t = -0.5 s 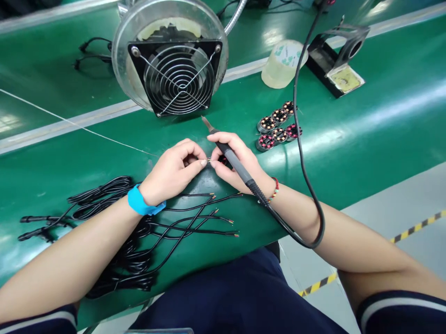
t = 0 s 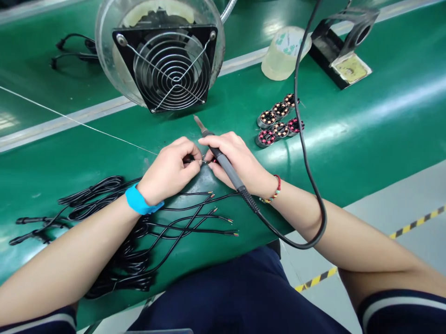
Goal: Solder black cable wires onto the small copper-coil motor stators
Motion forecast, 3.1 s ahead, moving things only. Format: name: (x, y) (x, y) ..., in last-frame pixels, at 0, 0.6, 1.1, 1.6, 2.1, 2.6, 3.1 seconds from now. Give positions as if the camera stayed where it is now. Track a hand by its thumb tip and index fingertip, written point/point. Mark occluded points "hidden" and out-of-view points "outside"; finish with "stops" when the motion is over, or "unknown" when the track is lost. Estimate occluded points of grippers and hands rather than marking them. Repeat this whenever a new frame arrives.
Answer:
soldering iron: (223, 161) (255, 153) (279, 154) (280, 154) (280, 154) (259, 151) (223, 159)
black cable: (94, 193) (102, 191) (105, 188) (105, 187) (106, 186) (104, 188) (97, 192)
thin solder wire: (80, 123) (87, 137) (92, 139) (90, 139) (91, 138) (90, 138) (82, 132)
right hand: (212, 161)/(198, 144) (227, 146)/(217, 129) (248, 151)/(243, 158) (249, 149)/(244, 158) (247, 150)/(242, 158) (227, 147)/(222, 118) (213, 158)/(200, 143)

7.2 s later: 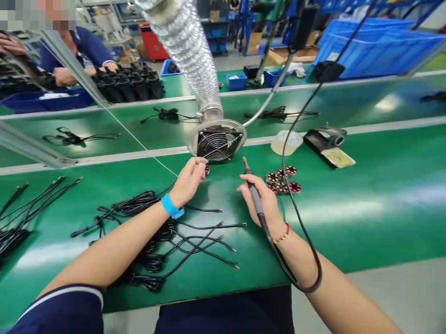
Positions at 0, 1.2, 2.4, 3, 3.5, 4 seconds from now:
soldering iron: (254, 195) (266, 184) (236, 200) (244, 195) (230, 206) (237, 195)
thin solder wire: (139, 142) (131, 136) (148, 153) (147, 154) hidden hidden
left hand: (202, 161)/(207, 163) (223, 194)/(224, 198) (227, 193)/(216, 203) (221, 182)/(219, 187) unknown
right hand: (242, 186)/(239, 177) (260, 187)/(258, 177) (224, 207)/(225, 187) (228, 200)/(233, 181) (220, 205)/(221, 188) (222, 199)/(230, 180)

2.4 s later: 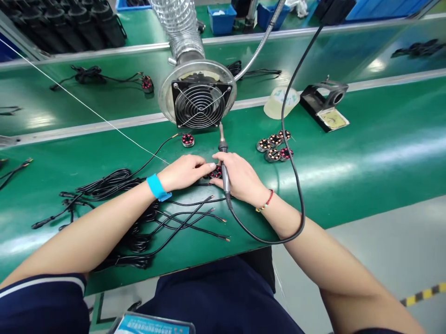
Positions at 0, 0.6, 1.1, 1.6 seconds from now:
soldering iron: (224, 172) (233, 165) (219, 179) (226, 166)
red-coil motor stator: (217, 172) (221, 163) (211, 173) (220, 165)
left hand: (215, 165)/(203, 177) (206, 152)/(204, 159) unknown
right hand: (212, 180)/(212, 159) (216, 172)/(220, 150) (207, 179)/(207, 160) (209, 172)/(218, 150)

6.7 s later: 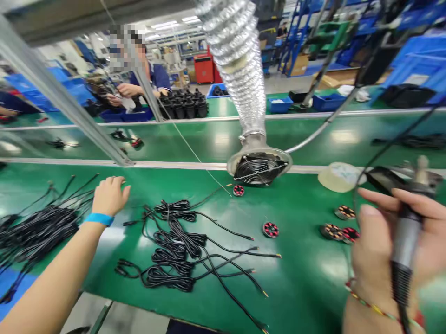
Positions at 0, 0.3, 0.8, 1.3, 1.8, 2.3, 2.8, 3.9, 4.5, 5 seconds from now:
soldering iron: (407, 237) (395, 237) (277, 227) (275, 231) (279, 233) (290, 229) (297, 229) (301, 232) (296, 231) (321, 241)
red-coil motor stator: (270, 229) (270, 229) (270, 227) (265, 229) (267, 228) (274, 226) (273, 227) hidden hidden (279, 225)
black cable: (216, 223) (216, 223) (216, 223) (216, 223) (216, 223) (261, 228) (269, 225) (271, 226) (276, 230) (261, 223)
thin solder wire: (192, 148) (192, 148) (174, 162) (178, 169) (183, 173) (198, 160) (187, 179) (193, 175) (189, 179) (188, 179)
left hand: (132, 185)/(132, 180) (235, 211)/(241, 206) (264, 215)/(259, 218) (262, 225)/(253, 228) (265, 219)/(255, 223) (256, 230)/(248, 231) (267, 229)/(255, 225) (270, 223)/(258, 242) (272, 231)/(263, 235) (258, 222)/(257, 226)
right hand: (360, 209)/(399, 192) (363, 207)/(367, 194) (269, 234)/(267, 210) (261, 235)/(263, 212) (264, 235)/(267, 213) (279, 230)/(276, 209) (277, 226)/(284, 208) (275, 226)/(285, 207) (272, 228)/(283, 211) (291, 225)/(290, 218)

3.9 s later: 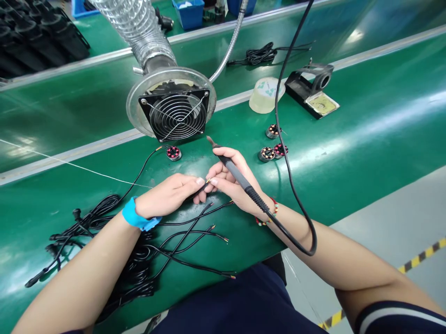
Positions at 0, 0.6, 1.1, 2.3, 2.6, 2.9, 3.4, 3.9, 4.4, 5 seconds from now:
soldering iron: (236, 173) (230, 176) (253, 174) (259, 179) (236, 179) (223, 183) (220, 181) (222, 180) (221, 180) (228, 179)
black cable: (199, 189) (204, 192) (197, 186) (197, 185) (198, 184) (198, 184) (199, 179) (200, 182) stops
thin solder wire: (77, 166) (70, 177) (82, 174) (95, 180) (94, 179) (92, 177) (84, 173) (83, 165) (86, 169) (96, 169)
left hand: (206, 179)/(203, 203) (211, 187)/(205, 195) (199, 181)/(201, 186) (198, 181)/(199, 185) (197, 180)/(200, 185) (196, 181)/(199, 185) (196, 179)/(196, 177) (199, 182)/(197, 183) (198, 184)/(197, 187) (199, 183)/(199, 187)
right hand: (209, 181)/(216, 153) (208, 185)/(212, 160) (225, 171)/(222, 165) (231, 167)/(231, 174) (215, 177)/(210, 158) (209, 179)/(198, 166) (210, 180)/(198, 164) (208, 180)/(199, 162) (208, 181)/(198, 163) (214, 173)/(204, 158)

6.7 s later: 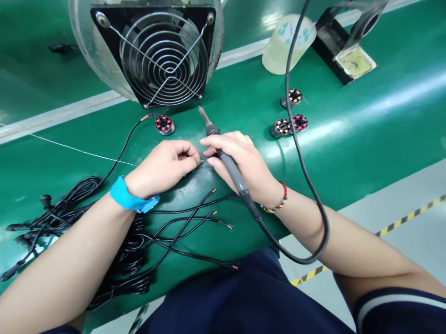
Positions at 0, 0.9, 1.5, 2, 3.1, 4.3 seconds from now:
soldering iron: (229, 164) (224, 162) (230, 161) (228, 157) (287, 166) (222, 161)
red-coil motor stator: hidden (216, 162) (220, 161) hidden (221, 153) (213, 154)
thin solder wire: (73, 148) (43, 138) (43, 129) (51, 140) (78, 146) (33, 142)
right hand: (209, 158)/(198, 145) (208, 160)/(199, 142) (216, 163)/(202, 143) (213, 154)/(203, 136) (246, 156)/(248, 168) (214, 162)/(199, 138)

